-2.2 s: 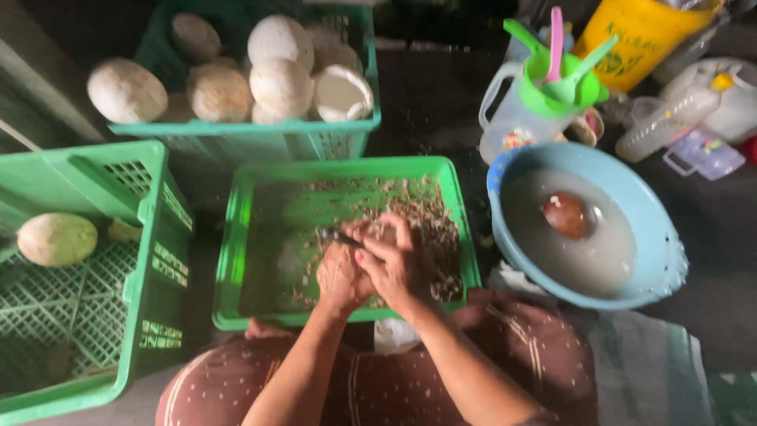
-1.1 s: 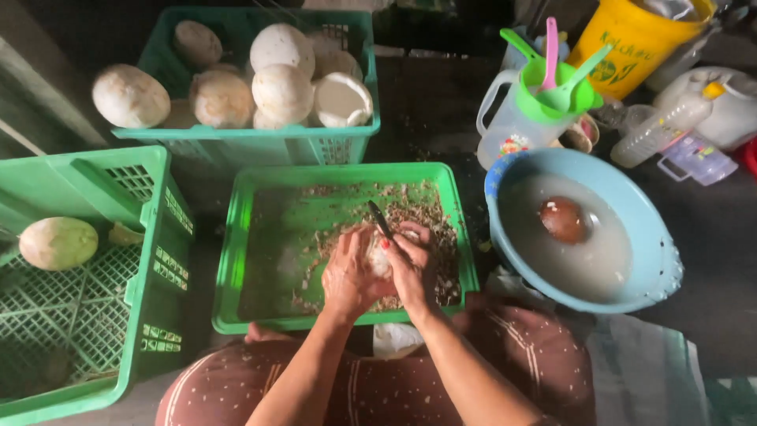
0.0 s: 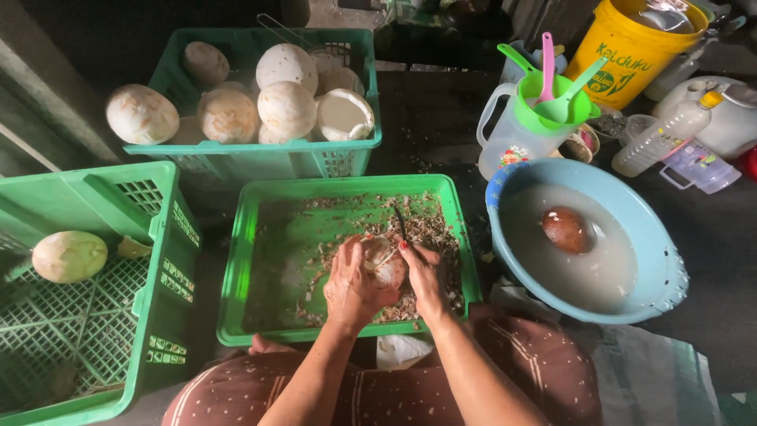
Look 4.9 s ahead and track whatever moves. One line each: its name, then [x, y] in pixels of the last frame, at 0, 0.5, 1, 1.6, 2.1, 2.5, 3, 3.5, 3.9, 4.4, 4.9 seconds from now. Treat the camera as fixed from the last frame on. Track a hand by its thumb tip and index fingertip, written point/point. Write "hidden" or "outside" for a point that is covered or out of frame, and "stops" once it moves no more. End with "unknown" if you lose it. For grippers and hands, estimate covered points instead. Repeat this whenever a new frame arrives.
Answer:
black peeler: [401, 226] [365, 235] [394, 221] [386, 219] [386, 225] [382, 226] [417, 211] [399, 227] [391, 223] [370, 236] [384, 226]
right hand: [401, 246]/[393, 245] [372, 251]/[374, 241] [399, 240]/[390, 236] [391, 237]/[383, 233] [396, 241]/[392, 262] [395, 239]/[387, 261] [414, 225]/[408, 233] [402, 237]/[402, 240] [393, 246]/[389, 236] [379, 255]/[377, 246] [382, 244]/[385, 244]

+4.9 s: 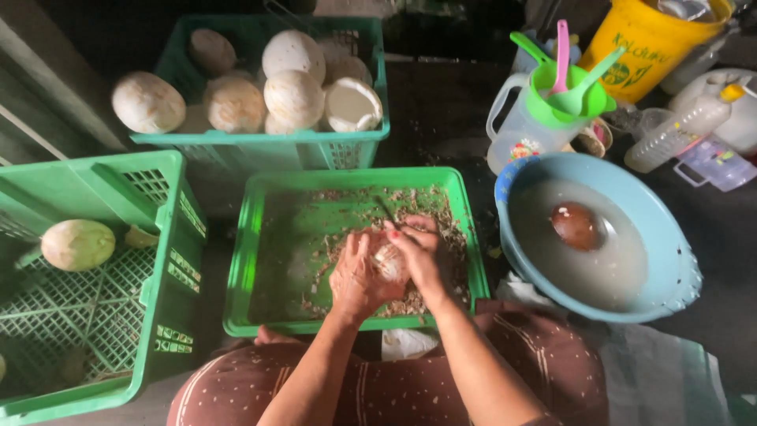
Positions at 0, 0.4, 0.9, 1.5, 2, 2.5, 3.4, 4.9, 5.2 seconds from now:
black peeler: [387, 214] [399, 209] [386, 213] [412, 211] [391, 210] [418, 206] [398, 215] [402, 209] [411, 209]
left hand: [406, 289]/[378, 235] [415, 283]/[373, 231] [409, 284]/[373, 233] [410, 288]/[384, 214] [410, 282]/[390, 232] [412, 277]/[369, 211] [410, 285]/[376, 241] [400, 279]/[377, 216] [403, 274]/[380, 223]
right hand: [385, 232]/[387, 232] [403, 227]/[396, 223] [390, 235]/[388, 235] [404, 230]/[398, 233] [394, 229]/[392, 219] [414, 222]/[406, 218] [399, 231]/[400, 236] [399, 222]/[400, 226] [406, 229]/[398, 225]

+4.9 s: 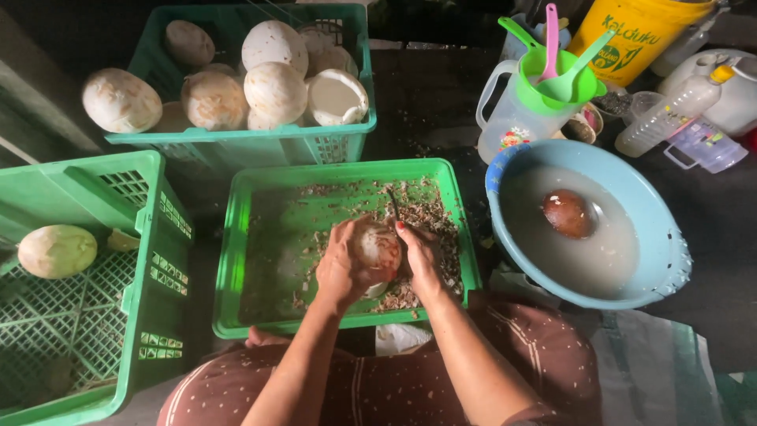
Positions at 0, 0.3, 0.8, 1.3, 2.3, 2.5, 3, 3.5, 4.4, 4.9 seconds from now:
black peeler: [394, 208] [403, 208] [388, 217] [371, 213] [349, 245] [396, 213] [395, 211] [358, 235] [360, 237] [393, 203]
left hand: [394, 279]/[369, 216] [397, 274]/[372, 223] [395, 274]/[365, 223] [391, 269]/[369, 221] [357, 252]/[373, 228] [403, 286]/[378, 229] [405, 282]/[359, 211] [389, 266]/[366, 224] [396, 273]/[372, 221] [406, 280]/[382, 221]
right hand: [391, 221]/[392, 226] [398, 229]/[390, 225] [381, 234]/[377, 231] [371, 231]/[374, 235] [362, 258]/[360, 243] [396, 229]/[387, 238] [388, 232]/[383, 230] [363, 249]/[363, 243] [369, 251]/[366, 238] [393, 220]/[388, 210]

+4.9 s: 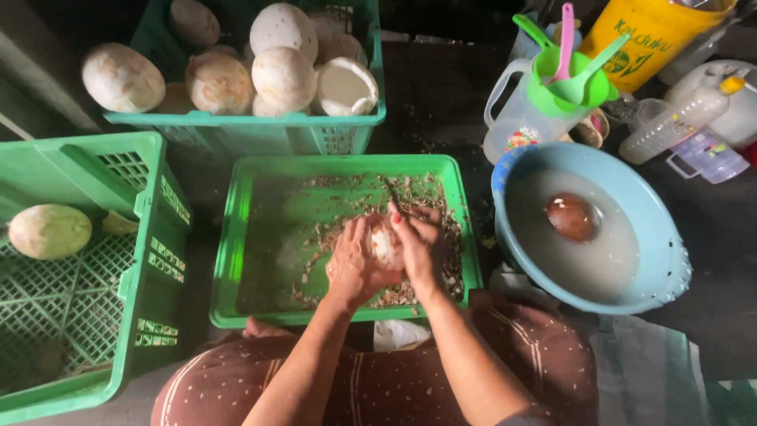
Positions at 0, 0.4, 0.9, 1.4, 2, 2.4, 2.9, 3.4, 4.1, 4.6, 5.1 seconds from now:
black peeler: [394, 199] [393, 195] [396, 209] [403, 197] [388, 203] [394, 200] [365, 213] [370, 214] [387, 225] [401, 206] [406, 200]
left hand: [405, 276]/[382, 217] [400, 281]/[373, 219] [389, 285]/[382, 225] [396, 278]/[380, 222] [388, 276]/[376, 220] [392, 282]/[378, 228] [387, 272]/[371, 225] [386, 274]/[374, 225] [389, 276]/[374, 227] [387, 280]/[376, 225] [402, 276]/[363, 215]
right hand: [394, 216]/[389, 206] [393, 209]/[385, 219] [389, 227]/[385, 226] [395, 213]/[386, 207] [386, 219]/[384, 216] [392, 213]/[388, 220] [372, 230]/[371, 226] [374, 233]/[377, 224] [382, 238]/[380, 244] [398, 214]/[390, 215] [402, 214]/[390, 207]

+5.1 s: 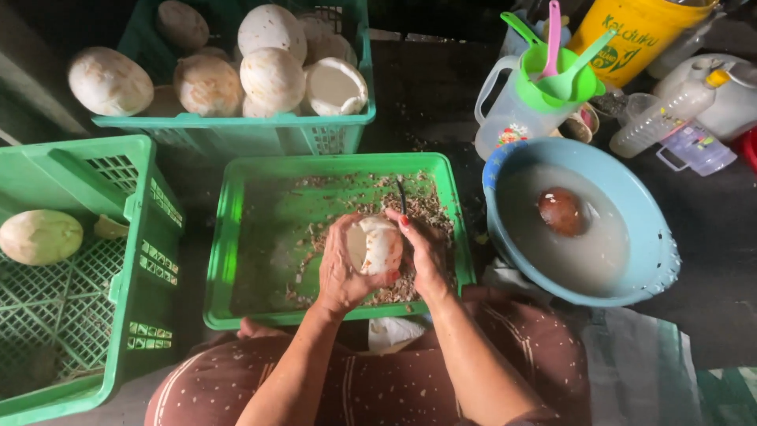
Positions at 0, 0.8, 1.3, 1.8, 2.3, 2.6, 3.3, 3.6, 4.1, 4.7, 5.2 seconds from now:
black peeler: [402, 200] [382, 218] [399, 205] [391, 217] [384, 224] [366, 228] [404, 200] [386, 218] [393, 212] [370, 211] [411, 205]
left hand: [399, 276]/[360, 215] [395, 275]/[375, 224] [410, 281]/[364, 214] [395, 271]/[368, 220] [393, 263]/[370, 211] [388, 267]/[362, 222] [410, 282]/[378, 216] [396, 273]/[370, 217] [396, 272]/[372, 223] [382, 266]/[369, 220] [396, 278]/[366, 221]
right hand: [398, 214]/[387, 208] [378, 234]/[375, 229] [399, 219]/[390, 216] [387, 234]/[383, 226] [377, 236]/[371, 237] [371, 244]/[369, 235] [399, 214]/[390, 209] [385, 233]/[377, 237] [387, 226]/[385, 214] [371, 232]/[371, 220] [404, 222]/[397, 213]

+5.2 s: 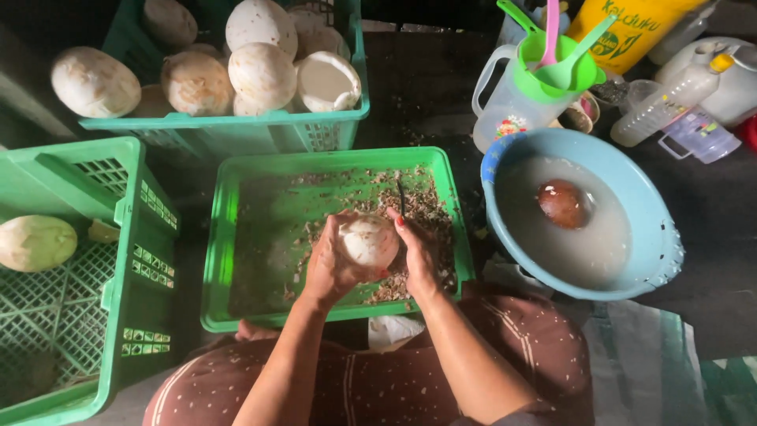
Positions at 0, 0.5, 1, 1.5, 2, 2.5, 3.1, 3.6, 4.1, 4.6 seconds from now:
partly peeled coconut: [368, 244] [369, 244] [364, 240] [353, 241] [354, 247] [351, 252] [361, 245] [356, 240] [350, 240] [349, 251]
black peeler: [401, 199] [393, 195] [402, 191] [380, 207] [374, 221] [355, 218] [377, 198] [372, 196] [378, 207] [372, 211]
left hand: [388, 273]/[356, 217] [380, 275]/[361, 225] [380, 267]/[368, 217] [374, 265]/[331, 212] [382, 273]/[348, 211] [369, 265]/[345, 219] [373, 276]/[351, 221] [363, 258]/[353, 216] [371, 270]/[326, 216] [368, 286]/[335, 218]
right hand: [395, 217]/[388, 208] [388, 204]/[379, 205] [395, 211]/[385, 201] [384, 224]/[380, 222] [371, 238]/[368, 238] [362, 234]/[365, 241] [375, 215]/[373, 204] [369, 207]/[367, 198] [375, 221]/[366, 227] [378, 231]/[369, 234]

